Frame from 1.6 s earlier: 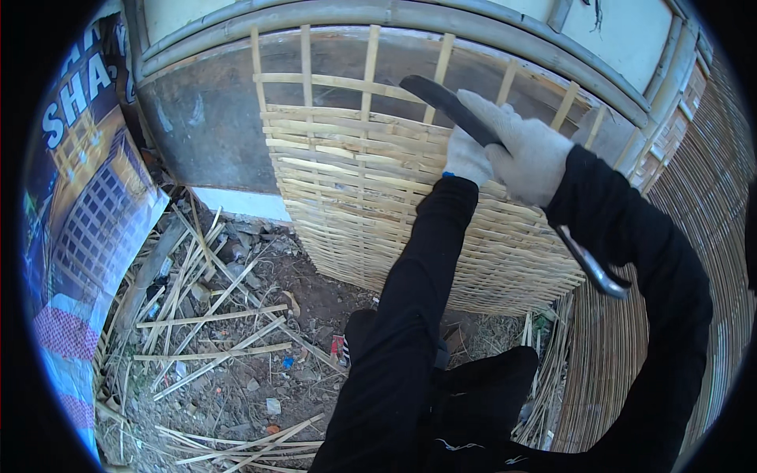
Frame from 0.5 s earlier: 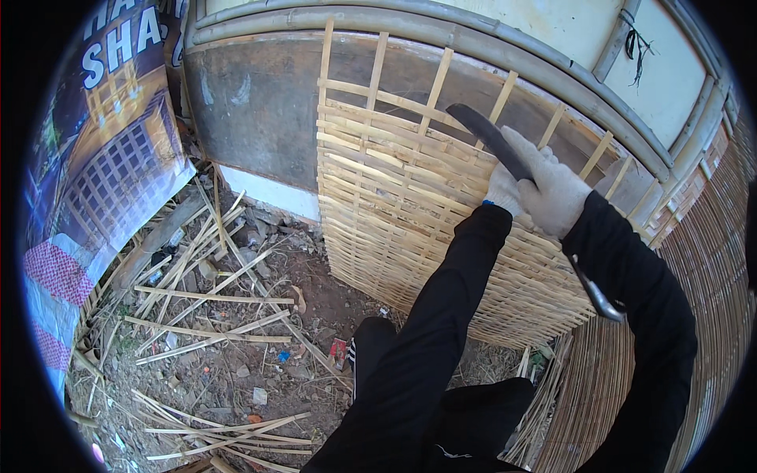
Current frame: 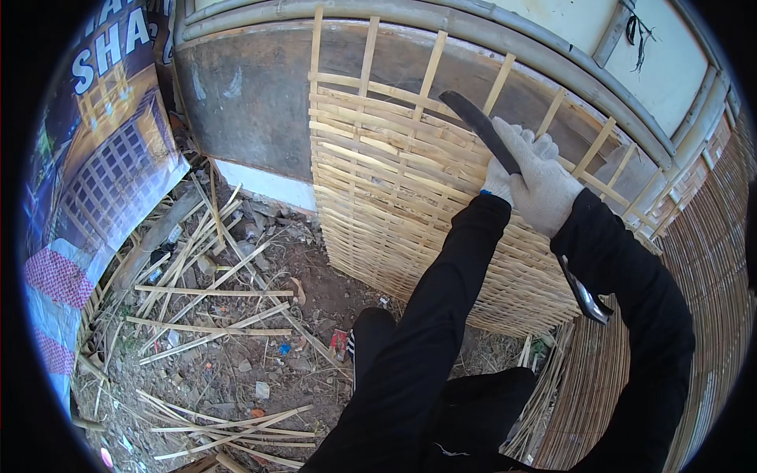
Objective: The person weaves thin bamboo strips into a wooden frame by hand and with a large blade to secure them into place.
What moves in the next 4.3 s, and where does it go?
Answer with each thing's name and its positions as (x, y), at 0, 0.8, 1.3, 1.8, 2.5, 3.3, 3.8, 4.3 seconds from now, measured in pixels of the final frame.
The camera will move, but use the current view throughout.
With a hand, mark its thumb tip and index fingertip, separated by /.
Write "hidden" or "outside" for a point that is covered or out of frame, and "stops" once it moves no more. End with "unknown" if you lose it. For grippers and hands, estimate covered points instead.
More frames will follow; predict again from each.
machete with dark blade and metal handle: (518, 173) (544, 143) (531, 158) (561, 147) hidden hidden (456, 54) (513, 118)
thin bamboo weaving strip: (464, 118) (485, 130) (479, 129) hidden hidden hidden hidden hidden
left hand: (508, 127)/(522, 137) (551, 168)/(548, 148) (543, 161)/(544, 138) (568, 183)/(558, 167) (568, 155)/(567, 148) (573, 157)/(572, 148) (561, 165)/(560, 157) (552, 141)/(571, 133)
right hand: (526, 162)/(510, 113) (543, 143)/(540, 91) (531, 165)/(518, 113) (572, 157)/(553, 104) (544, 136)/(542, 113) (554, 142)/(558, 132) (382, 19)/(403, 30) (492, 89)/(490, 94)

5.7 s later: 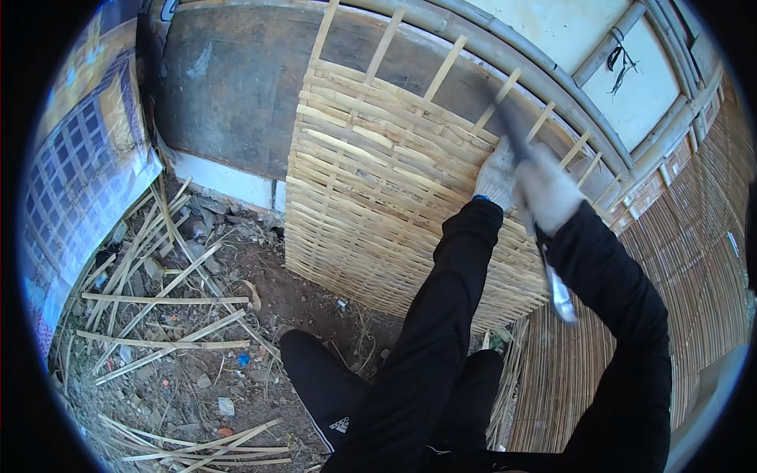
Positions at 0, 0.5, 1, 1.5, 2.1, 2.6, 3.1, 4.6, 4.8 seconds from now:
machete with dark blade and metal handle: (526, 177) (530, 162) (486, 133) (457, 110) (429, 131) (583, 155) (530, 188) (549, 229) (558, 213)
left hand: (505, 141)/(520, 136) (520, 165)/(525, 150) (489, 156)/(511, 154) (478, 144)/(494, 140) (481, 149)/(498, 143) (519, 177)/(520, 163) (509, 169)/(506, 157) (468, 141)/(436, 120) (465, 143)/(435, 122)
right hand: (524, 166)/(519, 155) (520, 159)/(511, 155) (472, 117)/(472, 123) (447, 96)/(444, 97) (403, 114)/(413, 115) (574, 137)/(564, 138) (522, 175)/(517, 168) (553, 215)/(554, 207) (552, 216)/(551, 207)

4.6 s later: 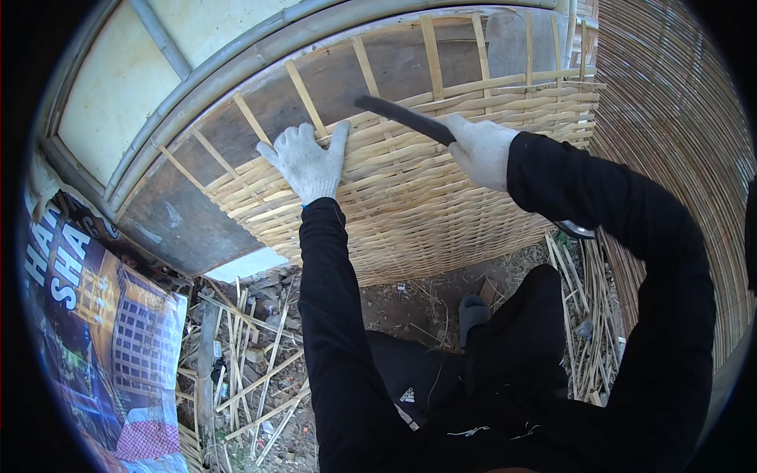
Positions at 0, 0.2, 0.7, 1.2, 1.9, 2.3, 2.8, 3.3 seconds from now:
machete with dark blade and metal handle: (464, 144) (459, 123) (513, 117) (514, 105) (569, 82) (577, 142) (587, 93) (567, 131)
left hand: (346, 127)/(312, 135) (346, 130)/(313, 137) (345, 130)/(314, 137) (343, 133)/(311, 138) (473, 114)/(468, 87) (477, 122)/(454, 98) (459, 105)/(423, 104) (457, 108)/(421, 108)
right hand: (454, 129)/(454, 118) (450, 133)/(451, 121) (505, 116)/(501, 107) (509, 117)/(512, 109) (566, 83)/(553, 35) (577, 140)/(555, 90) (584, 97)/(566, 48) (561, 115)/(540, 74)

